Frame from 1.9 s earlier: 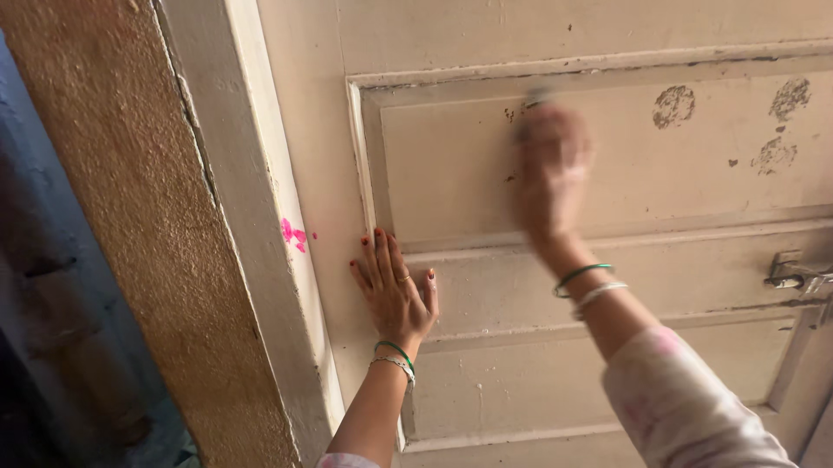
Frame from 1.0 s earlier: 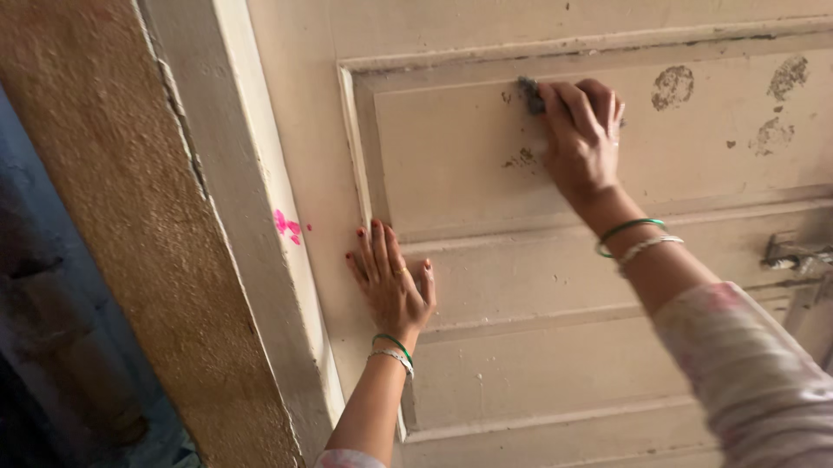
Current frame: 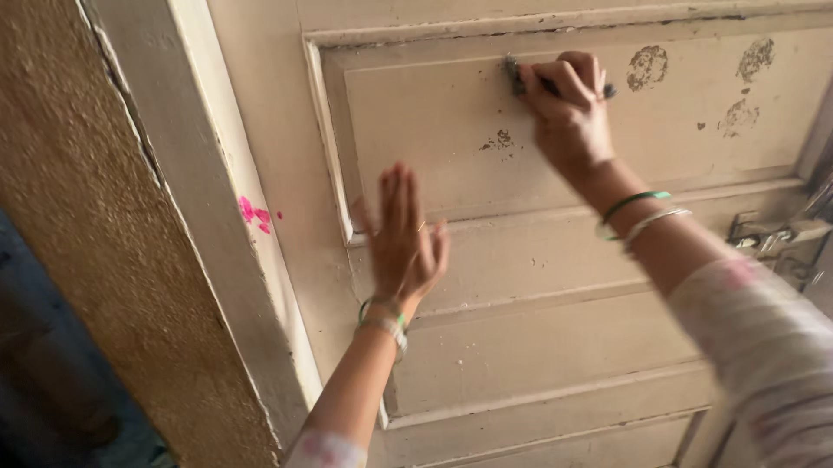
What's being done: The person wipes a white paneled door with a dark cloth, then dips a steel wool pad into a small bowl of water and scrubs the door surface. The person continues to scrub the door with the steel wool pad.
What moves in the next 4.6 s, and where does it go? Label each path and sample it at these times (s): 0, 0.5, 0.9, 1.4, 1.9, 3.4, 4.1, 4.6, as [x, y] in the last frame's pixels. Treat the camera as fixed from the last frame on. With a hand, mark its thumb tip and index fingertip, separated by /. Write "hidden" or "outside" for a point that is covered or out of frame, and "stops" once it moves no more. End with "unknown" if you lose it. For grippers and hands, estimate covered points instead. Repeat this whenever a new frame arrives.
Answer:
dark steel wool pad: [531, 79] [495, 88] [534, 62] [504, 146] [512, 129] [494, 147] [500, 105] [549, 143]
left hand: [437, 219]/[398, 175] [478, 207]/[432, 160] [475, 208]/[430, 160] [491, 218]/[434, 162] [484, 216]/[431, 162] [479, 209]/[431, 157] [478, 214]/[429, 162] [498, 232]/[430, 166]
right hand: [532, 85]/[510, 67] [525, 97]/[497, 80] [565, 72]/[544, 60] [547, 132]/[539, 125] [523, 137]/[510, 129] [525, 134]/[502, 126] [522, 105]/[509, 99] [542, 176]/[536, 157]

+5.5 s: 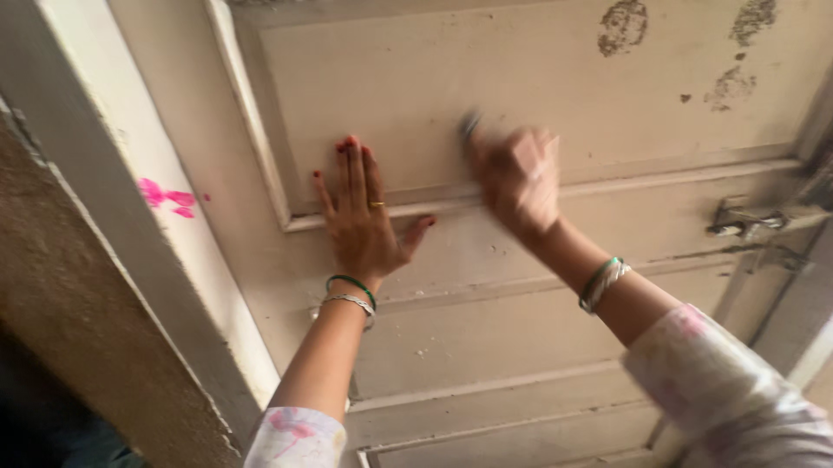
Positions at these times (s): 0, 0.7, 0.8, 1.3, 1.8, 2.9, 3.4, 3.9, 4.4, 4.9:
dark steel wool pad: [474, 131] [517, 98] [484, 146] [395, 132] [514, 87] [485, 148] [422, 116] [475, 147] [555, 32] [407, 40]
left hand: [434, 217]/[359, 151] [436, 220]/[364, 155] [435, 216]/[362, 150] [445, 215]/[365, 149] [437, 220]/[353, 155] [436, 215]/[354, 151] [433, 216]/[353, 156] [431, 216]/[351, 153] [414, 210]/[334, 157] [425, 220]/[354, 169]
right hand: [482, 159]/[475, 145] [521, 118]/[505, 109] [499, 154]/[491, 151] [438, 147]/[422, 117] [485, 124]/[474, 109] [492, 145]/[468, 141] [448, 122]/[418, 119] [483, 152]/[458, 143] [537, 39]/[536, 0] [409, 64]/[389, 26]

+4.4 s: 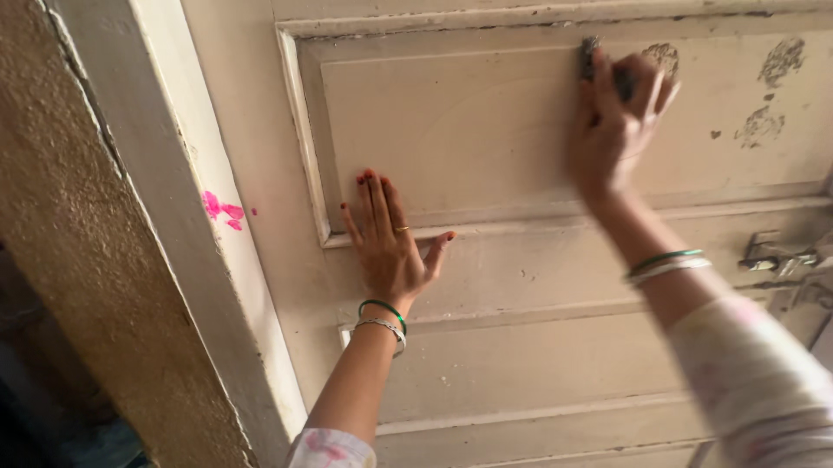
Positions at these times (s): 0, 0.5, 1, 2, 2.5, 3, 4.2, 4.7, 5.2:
dark steel wool pad: [601, 68] [462, 73] [595, 57] [702, 13] [569, 38] [593, 78] [601, 91] [568, 74] [653, 13]
left hand: [455, 230]/[384, 178] [465, 239]/[401, 189] [454, 197]/[433, 146] [483, 145]/[456, 86] [486, 147]/[468, 88] [513, 144]/[505, 80] [512, 140]/[504, 78] [512, 136]/[505, 74] [507, 141]/[499, 81]
right hand: [583, 74]/[584, 39] [461, 94]/[447, 60] [602, 89]/[617, 50] [690, 14]/[688, 12] [578, 77]/[569, 66] [613, 77]/[610, 87] [627, 81]/[617, 74] [582, 90]/[585, 82] [641, 17]/[641, 0]

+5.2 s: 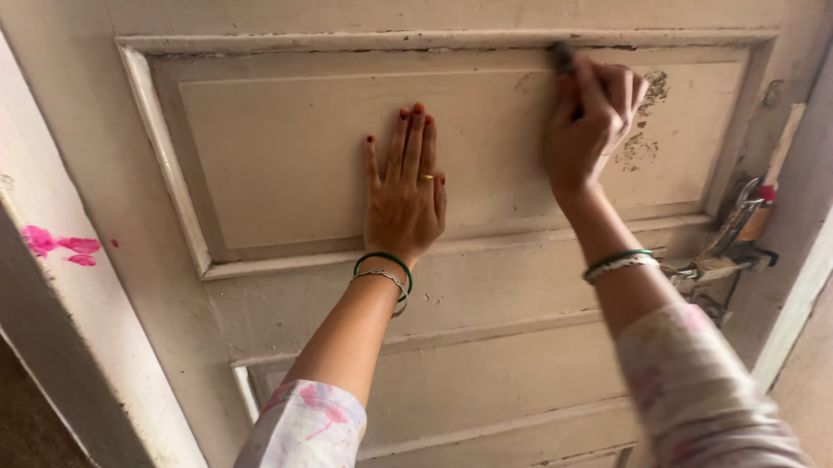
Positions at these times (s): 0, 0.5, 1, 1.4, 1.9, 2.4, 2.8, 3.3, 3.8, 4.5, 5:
dark steel wool pad: [564, 62] [496, 67] [593, 56] [611, 68] [512, 149] [532, 96] [633, 80] [624, 60] [697, 28] [642, 72] [593, 141]
left hand: [438, 173]/[427, 115] [442, 172]/[431, 114] [439, 174]/[429, 115] [438, 173]/[413, 116] [440, 172]/[416, 116] [451, 177]/[437, 119] [530, 149]/[544, 82] [535, 145]/[539, 79] [536, 151]/[539, 86] [532, 158]/[535, 99] [521, 166]/[525, 110]
right hand: [554, 65]/[554, 50] [503, 83]/[506, 62] [579, 67]/[586, 40] [612, 78]/[606, 61] [514, 162]/[510, 144] [551, 123]/[559, 96] [637, 94]/[634, 91] [638, 77]/[637, 63] [696, 46]/[687, 64] [651, 88]/[651, 88] [592, 145]/[592, 134]

